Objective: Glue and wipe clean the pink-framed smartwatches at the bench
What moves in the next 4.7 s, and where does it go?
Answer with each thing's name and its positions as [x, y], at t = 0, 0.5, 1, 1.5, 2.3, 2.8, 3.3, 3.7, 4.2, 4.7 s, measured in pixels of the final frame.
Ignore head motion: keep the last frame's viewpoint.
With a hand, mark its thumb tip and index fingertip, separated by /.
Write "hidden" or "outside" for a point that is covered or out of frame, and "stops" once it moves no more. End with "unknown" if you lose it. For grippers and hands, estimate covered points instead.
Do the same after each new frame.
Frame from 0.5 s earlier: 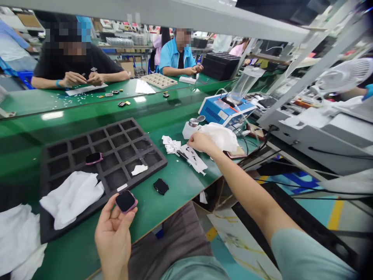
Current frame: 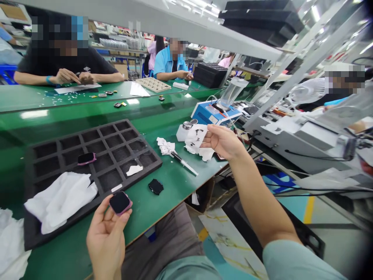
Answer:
pink-framed smartwatch: [120, 203] [126, 202] [132, 201] [147, 200] [147, 212] [120, 227] [119, 225] [122, 220] [130, 225] [126, 227]
small glue-stained wipe: [196, 138] [180, 184] [180, 187] [190, 196] [150, 191] [128, 203] [135, 207] [147, 191] [140, 189] [134, 198]
left hand: [125, 207]/[111, 197] [134, 208]/[117, 197] [142, 208]/[125, 195] [154, 209]/[139, 192] [153, 230]/[142, 202] [127, 243]/[117, 213] [129, 237]/[116, 213] [132, 230]/[118, 210] [140, 241]/[125, 213] [138, 241]/[124, 212]
right hand: [205, 127]/[202, 132] [185, 167]/[184, 170] [186, 188]/[191, 194] [194, 199]/[193, 201] [151, 198]/[150, 200] [128, 215]/[129, 219] [135, 222]/[137, 225] [152, 189]/[153, 191] [143, 190]/[145, 191] [134, 208]/[136, 211]

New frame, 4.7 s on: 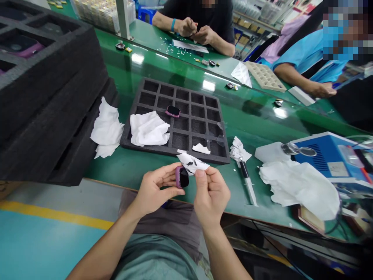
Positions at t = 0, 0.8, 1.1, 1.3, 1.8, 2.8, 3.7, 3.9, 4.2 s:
pink-framed smartwatch: [182, 177] [184, 184] [185, 186] [186, 188] [185, 181] [184, 168] stops
small glue-stained wipe: [192, 162] [191, 166] [192, 168] [192, 170] [189, 177] [232, 191] stops
black glue syringe: [247, 181] [247, 181] [247, 181] [247, 181] [247, 181] [254, 176] [250, 171] [250, 169] [251, 168]
left hand: [188, 195]/[184, 165] [191, 201]/[191, 175] [191, 205]/[192, 180] [191, 205]/[190, 183] [191, 204]/[187, 180] [187, 181]/[183, 158] stops
right hand: [200, 170]/[195, 173] [197, 169]/[192, 168] [196, 171]/[193, 172] [196, 174]/[192, 174] [196, 179]/[192, 177] [263, 191]/[257, 194] [258, 181]/[255, 183] [254, 182]/[249, 181] [254, 183]/[250, 185]

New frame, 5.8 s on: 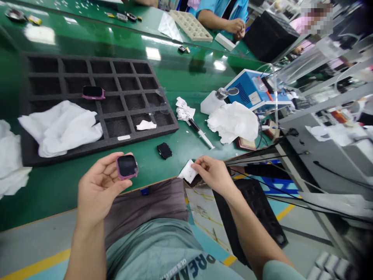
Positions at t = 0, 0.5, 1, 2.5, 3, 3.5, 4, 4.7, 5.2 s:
pink-framed smartwatch: [127, 166] [140, 176] [131, 181] [130, 173] [133, 176] [133, 177] [129, 167] [111, 181] [111, 181]
small glue-stained wipe: [188, 172] [176, 145] [134, 163] [143, 153] [137, 158] [139, 165] [182, 151] [188, 158] [190, 162]
white cleaning cloth: [61, 128] [61, 128] [61, 128] [61, 128] [61, 128] [61, 128] [61, 128] [61, 128] [59, 143]
left hand: [137, 178]/[125, 155] [147, 197]/[137, 164] [139, 200]/[134, 167] [145, 187]/[127, 162] [150, 192]/[134, 163] [148, 191]/[139, 164] [144, 182]/[128, 161] [117, 193]/[103, 171] outside
right hand: [195, 165]/[198, 167] [186, 145]/[185, 140] [147, 172]/[135, 180] [152, 158]/[150, 159] [145, 167]/[143, 170] [149, 171]/[150, 174] [192, 145]/[190, 146] [94, 155]/[84, 152] unknown

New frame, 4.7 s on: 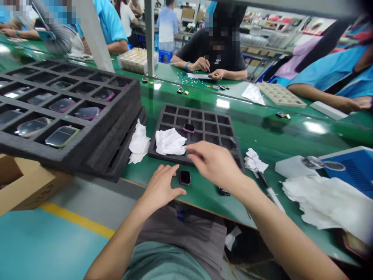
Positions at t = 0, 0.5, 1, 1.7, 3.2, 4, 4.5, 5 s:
white cleaning cloth: [170, 142] [175, 142] [163, 136] [182, 169] [184, 172] [186, 173] [191, 172] [188, 171]
left hand: [181, 189]/[178, 168] [163, 135]/[160, 126] unknown
right hand: [190, 156]/[184, 152] [178, 113]/[180, 121] [193, 123]/[186, 125] [195, 178]/[192, 179] [186, 171]/[192, 183] [190, 167]/[194, 177] [192, 172]/[199, 185] [193, 174]/[190, 177]

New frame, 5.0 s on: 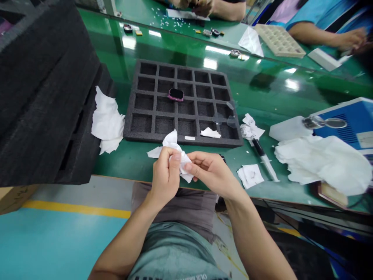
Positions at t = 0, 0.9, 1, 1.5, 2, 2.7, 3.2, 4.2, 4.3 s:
left hand: [178, 153]/[179, 160] [172, 154]/[176, 168] [183, 157]/[180, 167] [187, 157]/[179, 170] [191, 160]/[179, 171] [185, 158]/[177, 169] [170, 152]/[170, 174] [188, 160]/[178, 173] [175, 152]/[173, 175]
right hand: [183, 162]/[179, 164] [183, 168]/[184, 164] [186, 166]/[186, 163] [187, 167]/[186, 166] [188, 167]/[186, 167] [179, 171]/[183, 168] [183, 169]/[183, 167] [188, 168]/[182, 167] [184, 169]/[182, 166]

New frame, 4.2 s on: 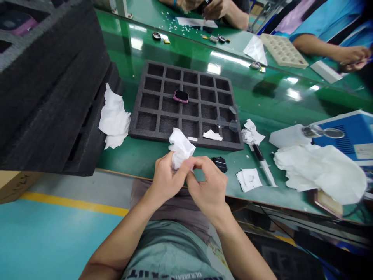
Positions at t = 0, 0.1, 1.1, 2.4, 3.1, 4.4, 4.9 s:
pink-framed smartwatch: hidden hidden hidden [181, 159] [160, 144] stops
black smartwatch: [219, 164] [219, 164] [219, 164] [219, 164] [219, 164] [211, 162] [221, 158]
small glue-stained wipe: [249, 180] [249, 180] [249, 180] [249, 180] [249, 180] [249, 180] [259, 164]
white cleaning cloth: [181, 148] [179, 149] [168, 154] [137, 139] [155, 127] [237, 146] [237, 146]
left hand: [190, 158]/[180, 170] [179, 150]/[174, 172] [167, 146]/[172, 146] [126, 131]/[134, 138] [133, 127]/[132, 158] [217, 146]/[232, 154] [231, 157]/[236, 151]
right hand: [190, 167]/[184, 165] [186, 167]/[184, 164] [176, 145]/[172, 151] [180, 168]/[181, 155] [217, 168]/[227, 146] [277, 173]/[280, 152] [275, 167]/[269, 170]

